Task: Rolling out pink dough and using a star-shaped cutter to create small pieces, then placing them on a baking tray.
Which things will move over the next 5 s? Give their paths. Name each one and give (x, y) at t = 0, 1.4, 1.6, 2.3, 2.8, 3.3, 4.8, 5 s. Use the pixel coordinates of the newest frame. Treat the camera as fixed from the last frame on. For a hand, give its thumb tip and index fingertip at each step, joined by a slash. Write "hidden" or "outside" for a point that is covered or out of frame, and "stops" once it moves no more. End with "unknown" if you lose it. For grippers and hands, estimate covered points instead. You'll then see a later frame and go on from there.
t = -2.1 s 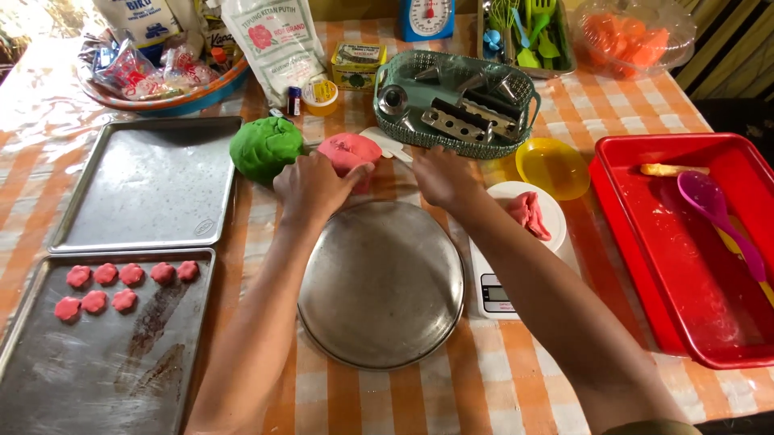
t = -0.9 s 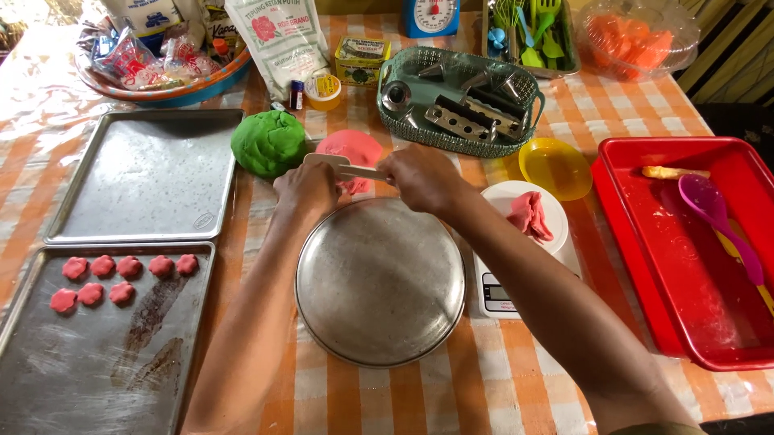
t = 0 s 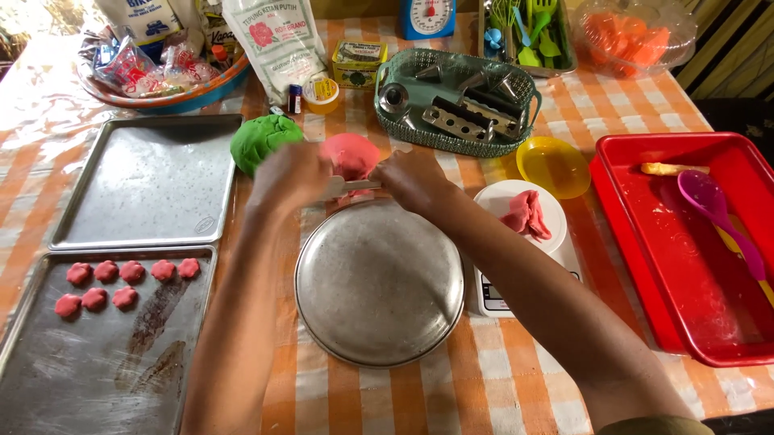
white spatula: (366, 185) (395, 185) (395, 185) (395, 185) (395, 185) (395, 185) (395, 185) (386, 184)
left hand: (326, 167)/(324, 174) (384, 148)/(387, 139) (355, 154)/(373, 174) (356, 148)/(362, 163) (346, 154)/(359, 161) (353, 150)/(347, 145) (402, 152)/(407, 121) (340, 142)/(350, 124)
right hand: (387, 186)/(389, 191) (511, 163)/(516, 153) (508, 157)/(512, 149) (514, 160)/(519, 151) (512, 161)/(518, 157) (486, 175)/(495, 167) (411, 168)/(402, 131) (401, 191)/(394, 172)

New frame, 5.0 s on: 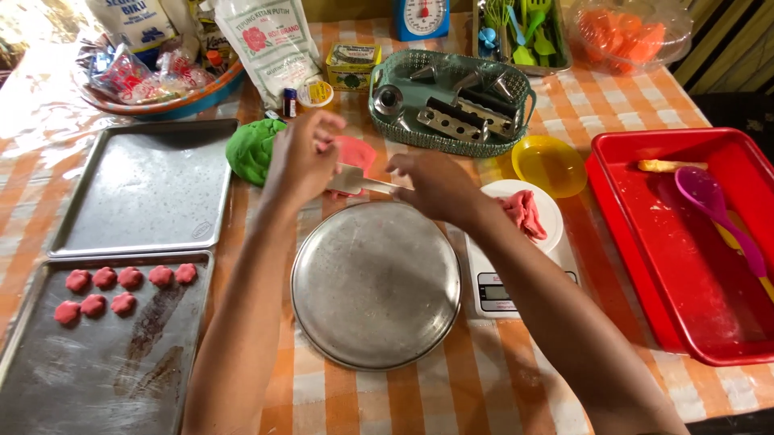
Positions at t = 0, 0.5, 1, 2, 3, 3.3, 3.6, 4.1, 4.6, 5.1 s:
white spatula: (380, 186) (376, 155) (367, 183) hidden (405, 188) (405, 188) (405, 188) (386, 188) (374, 184) (379, 167)
left hand: (333, 146)/(342, 127) (346, 197)/(327, 187) (330, 198)/(317, 191) (443, 194)/(448, 141) (405, 160)/(417, 133) (404, 159)/(416, 137) (401, 157)/(415, 138) (328, 188)/(307, 181) (301, 197)/(302, 197) (335, 193)/(327, 192)
right hand: (395, 193)/(388, 174) (400, 168)/(407, 170) (390, 186)/(401, 198) (447, 198)/(447, 189) (506, 165)/(508, 159) (503, 164)/(505, 156) (505, 164)/(507, 156) (454, 194)/(451, 185) (407, 197)/(405, 194) (414, 185)/(422, 187)

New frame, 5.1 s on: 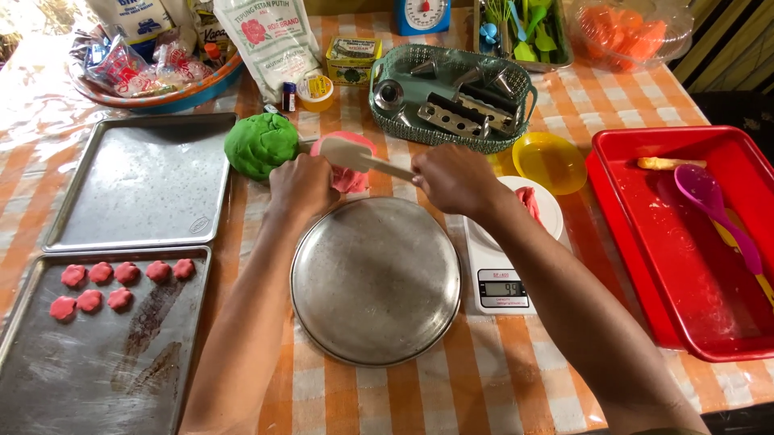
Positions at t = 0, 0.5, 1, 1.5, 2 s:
white spatula: (380, 164) (370, 177) (375, 150) (386, 190) (386, 190)
tiny pink dough piece: hidden hidden hidden (375, 161) (516, 195)
left hand: (334, 190)/(326, 189) (311, 179)/(316, 183) (319, 186)/(322, 185) (381, 166)/(384, 166) (417, 169)/(404, 160)
right hand: (414, 182)/(422, 184) (402, 177)/(397, 182) (415, 161)/(415, 166) (398, 171)/(386, 160) (517, 194)/(521, 190)

